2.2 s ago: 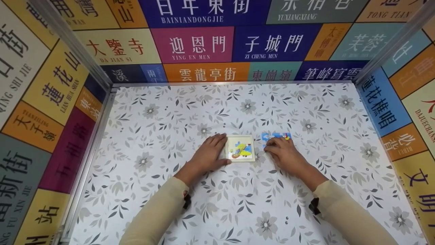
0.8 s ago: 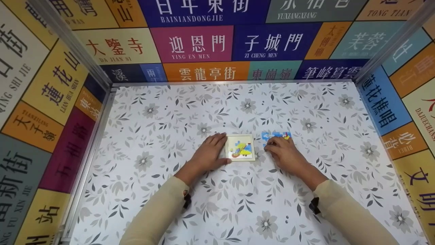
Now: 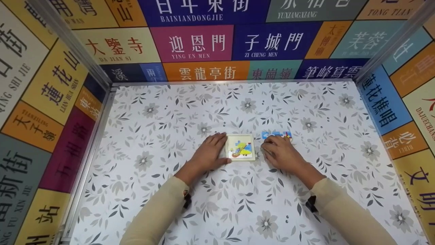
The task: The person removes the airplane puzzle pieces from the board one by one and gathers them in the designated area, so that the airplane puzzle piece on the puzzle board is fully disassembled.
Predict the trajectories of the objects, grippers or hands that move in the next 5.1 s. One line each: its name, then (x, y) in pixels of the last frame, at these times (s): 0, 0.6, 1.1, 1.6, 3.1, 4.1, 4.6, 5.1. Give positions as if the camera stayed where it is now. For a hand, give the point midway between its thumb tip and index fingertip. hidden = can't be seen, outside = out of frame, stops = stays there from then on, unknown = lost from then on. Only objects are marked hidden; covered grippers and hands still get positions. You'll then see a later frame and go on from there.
right hand: (266, 147) (253, 146) (244, 145) (241, 144) (241, 144) (243, 144) (245, 143) (251, 144)

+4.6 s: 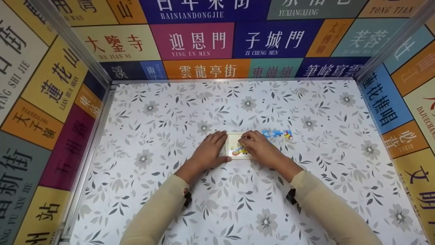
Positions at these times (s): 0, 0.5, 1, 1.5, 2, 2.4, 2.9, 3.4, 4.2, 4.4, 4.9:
yellow and green puzzle piece: (242, 144) (247, 145) (255, 144) (266, 144) (275, 144) stops
right hand: (245, 142) (252, 143) (259, 146) (269, 147) (278, 148) (281, 147) stops

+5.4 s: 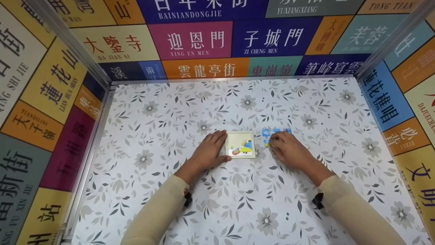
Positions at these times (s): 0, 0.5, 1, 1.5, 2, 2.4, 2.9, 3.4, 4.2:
blue puzzle piece with airplane wing: (248, 144) (248, 144) (248, 145) (247, 145) (248, 145) (248, 145) (250, 145) (263, 145) (286, 142)
right hand: (273, 144) (257, 142) (249, 143) (248, 144) (248, 144) (248, 143) (251, 143) (265, 142) (289, 140)

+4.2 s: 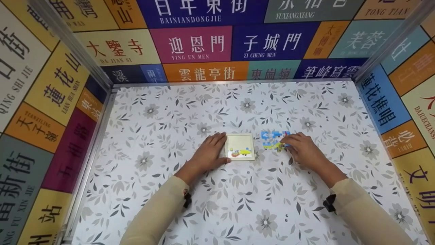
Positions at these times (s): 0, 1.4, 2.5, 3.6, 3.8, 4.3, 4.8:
right hand: (288, 142) (290, 145) (256, 147) (234, 150) stops

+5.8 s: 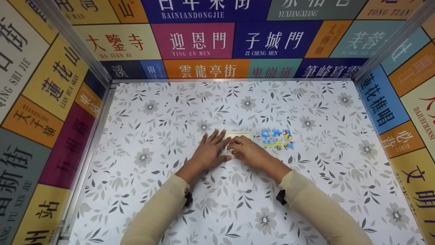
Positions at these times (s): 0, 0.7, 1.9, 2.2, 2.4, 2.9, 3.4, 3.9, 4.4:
white puzzle piece with airplane nose: (232, 152) (232, 152) (248, 152) (259, 154) (264, 155) (269, 157) (270, 157) (270, 157) hidden
right hand: (235, 149) (235, 149) (250, 149) (262, 151) (268, 152) (274, 157) (274, 158) (274, 158) (269, 155)

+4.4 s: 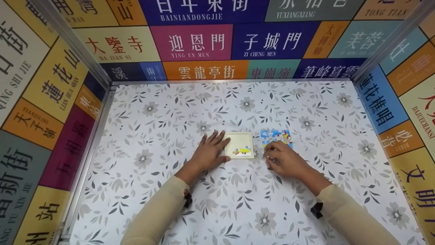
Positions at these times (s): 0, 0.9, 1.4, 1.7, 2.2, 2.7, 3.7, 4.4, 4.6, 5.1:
white, orange and yellow puzzle piece: (239, 152) (239, 152) (238, 152) (238, 152) (238, 152) (238, 152) (240, 152) (252, 153) (256, 154) (272, 155)
right hand: (269, 156) (240, 148) (239, 149) (240, 149) (240, 150) (240, 150) (242, 149) (253, 150) (257, 151) (274, 151)

